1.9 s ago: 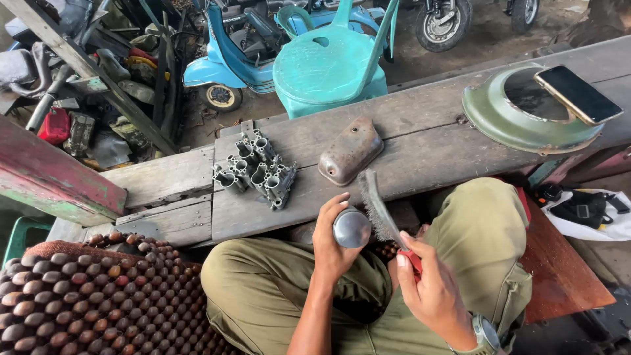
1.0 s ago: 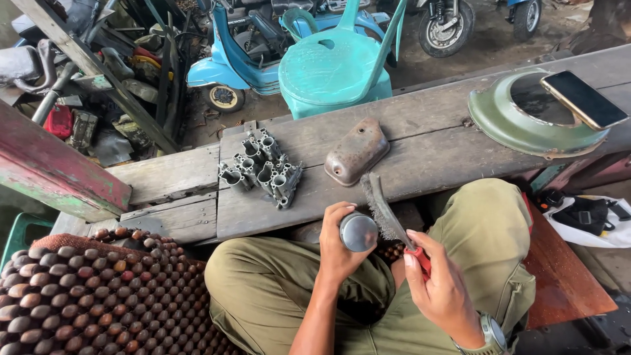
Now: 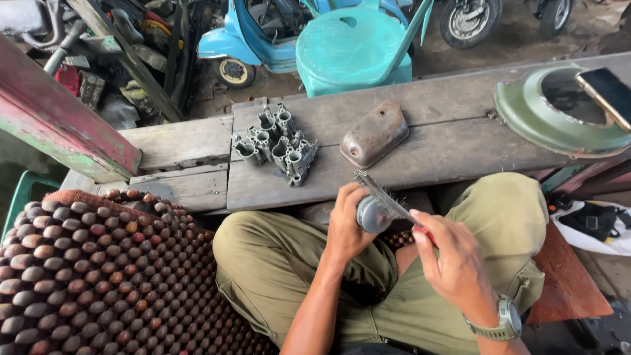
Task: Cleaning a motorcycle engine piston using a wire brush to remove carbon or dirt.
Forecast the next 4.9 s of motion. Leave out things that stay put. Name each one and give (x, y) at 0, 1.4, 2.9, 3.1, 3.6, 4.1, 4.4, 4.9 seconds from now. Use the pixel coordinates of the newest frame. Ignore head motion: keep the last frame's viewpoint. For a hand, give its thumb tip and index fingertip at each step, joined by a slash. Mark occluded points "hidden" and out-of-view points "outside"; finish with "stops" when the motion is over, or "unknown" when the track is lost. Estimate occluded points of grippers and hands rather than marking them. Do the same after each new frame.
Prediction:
red-handled wire brush: (401, 211) (388, 226) (411, 209) (400, 224) (394, 230) (395, 225) (393, 230) (394, 230)
left hand: (387, 216)/(368, 190) (384, 214)/(376, 194) (389, 216)/(377, 196) (391, 217)/(381, 198) stops
right hand: (418, 237)/(416, 214) (408, 241)/(403, 230) (427, 227)/(427, 214) (418, 237)/(419, 229) (412, 240)/(412, 232) (414, 239)/(418, 238) (415, 242)/(413, 233) (413, 243)/(413, 236)

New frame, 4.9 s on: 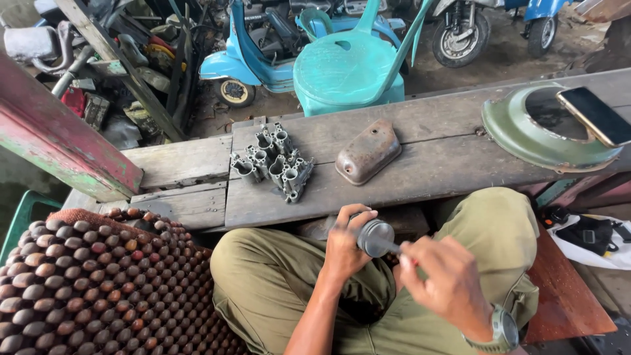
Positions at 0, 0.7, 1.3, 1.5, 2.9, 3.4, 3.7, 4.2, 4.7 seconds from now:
silver metal piston: (375, 238) (375, 241) (373, 241) (374, 242) (383, 246) (371, 241) (366, 237) (374, 241) (385, 253)
red-handled wire brush: (385, 245) (401, 231) (388, 252) (404, 233) (378, 241) (408, 238) (412, 235) (395, 241) (378, 240)
left hand: (379, 234)/(375, 212) (382, 233)/(370, 215) (383, 236)/(372, 215) (382, 235)/(371, 216) (383, 236)/(385, 220) (385, 240)/(368, 216) (377, 234)/(365, 213) (381, 236)/(374, 215) (390, 242)/(391, 225)
right hand: (403, 257)/(403, 250) (419, 245)/(418, 244) (410, 259)/(411, 254) (421, 247)/(422, 246) (400, 250)/(396, 247) (422, 258)/(432, 248) (426, 252)/(438, 246) (407, 260)/(418, 256) (396, 254)/(399, 248)

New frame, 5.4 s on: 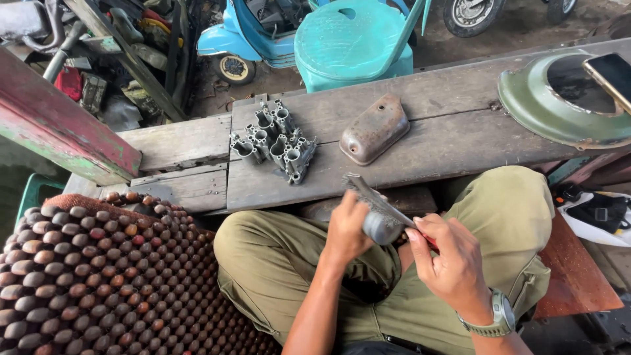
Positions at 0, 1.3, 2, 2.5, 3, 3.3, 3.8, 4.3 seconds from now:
silver metal piston: (382, 225) (365, 213) (368, 212) (390, 226) (383, 222) (389, 223) (371, 213) (395, 227)
red-handled wire brush: (398, 215) (411, 219) (407, 214) (404, 214) (402, 217) (406, 211) (404, 216) (393, 221)
left hand: (388, 219)/(377, 206) (381, 214)/(363, 188) (384, 216)/(365, 188) (387, 221)/(396, 200) (389, 219)/(386, 195) (382, 218)/(377, 211) (382, 212)/(367, 193) (395, 217)/(396, 201)
right hand: (412, 234)/(419, 227) (427, 238)/(434, 233) (424, 234)/(432, 226) (417, 232)/(423, 221) (423, 235)/(436, 223) (422, 232)/(432, 222) (422, 235)/(430, 225) (413, 237)/(420, 228)

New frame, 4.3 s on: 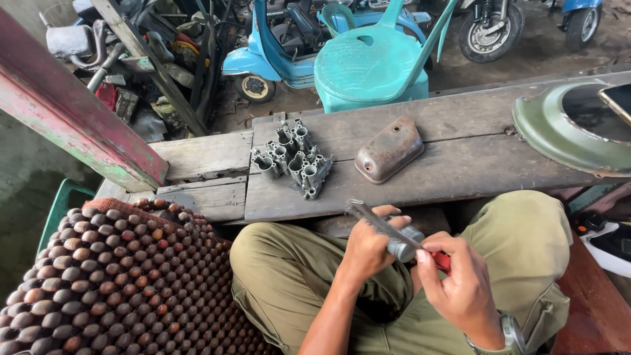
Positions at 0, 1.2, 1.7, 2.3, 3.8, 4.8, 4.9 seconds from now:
silver metal piston: (405, 245) (378, 229) (400, 246) (383, 234) (390, 239) (369, 232) (375, 234)
red-handled wire brush: (403, 238) (417, 233) (395, 235) (406, 234) (399, 232) (429, 230) (412, 235)
left hand: (406, 235)/(407, 220) (387, 226)/(374, 206) (401, 235)/(402, 219) (369, 214)/(371, 205) (399, 238)/(390, 214) (388, 237)/(372, 209) (393, 238)/(380, 212)
right hand: (422, 254)/(429, 246) (435, 253)/(443, 244) (416, 251)/(420, 243) (426, 253)/(431, 246) (422, 247)/(424, 243) (454, 248)/(459, 240) (434, 250)/(437, 245)

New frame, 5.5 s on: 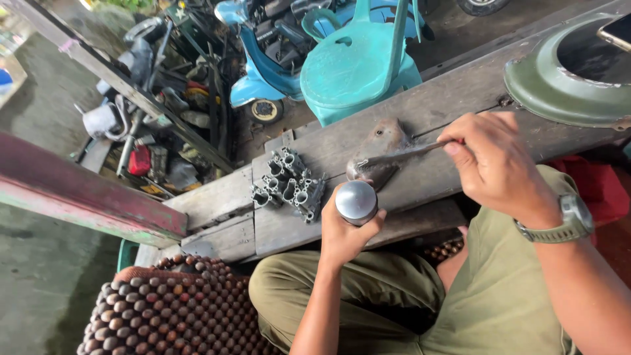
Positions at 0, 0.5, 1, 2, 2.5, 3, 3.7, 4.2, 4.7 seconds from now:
silver metal piston: (356, 201) (359, 208) (365, 212) (342, 145) (346, 154) (346, 161) (341, 163) stops
red-handled wire brush: (414, 151) (410, 201) (405, 205) (382, 71) (367, 121) (358, 150) (361, 137) (358, 161) (361, 144)
left hand: (382, 213)/(368, 186) (390, 223)/(369, 200) (391, 227)/(369, 199) (309, 139)/(357, 133) (314, 151)/(361, 138) (315, 159)/(357, 146) (312, 160)/(355, 141) (310, 162)/(357, 150) (308, 161)/(358, 148)
right hand: (450, 144)/(445, 144) (417, 196)/(432, 183) (405, 201)/(428, 191) (391, 54)/(411, 51) (368, 115)/(383, 105) (358, 147)/(372, 133) (364, 131)/(378, 119) (360, 159)/(373, 139) (367, 134)/(382, 121)

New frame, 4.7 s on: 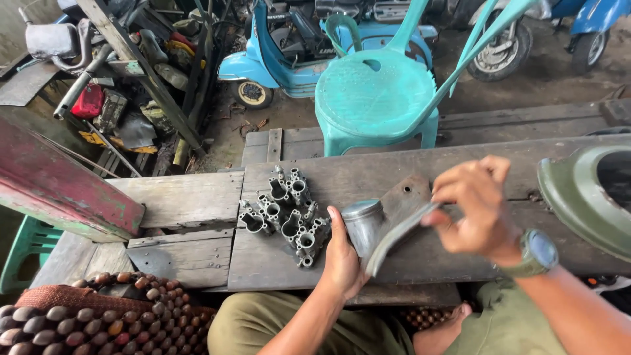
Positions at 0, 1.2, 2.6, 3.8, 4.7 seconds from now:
red-handled wire brush: (410, 222) (408, 202) (403, 225) (410, 213) (400, 236)
left hand: (329, 209)/(385, 208) (334, 214)/(374, 201) (328, 212)/(370, 196) (326, 214)/(359, 195) (325, 215)/(362, 198)
right hand: (424, 217)/(440, 203) (423, 199)/(440, 190) (415, 224)/(432, 208) (422, 214)/(437, 197) (410, 235)/(425, 216)

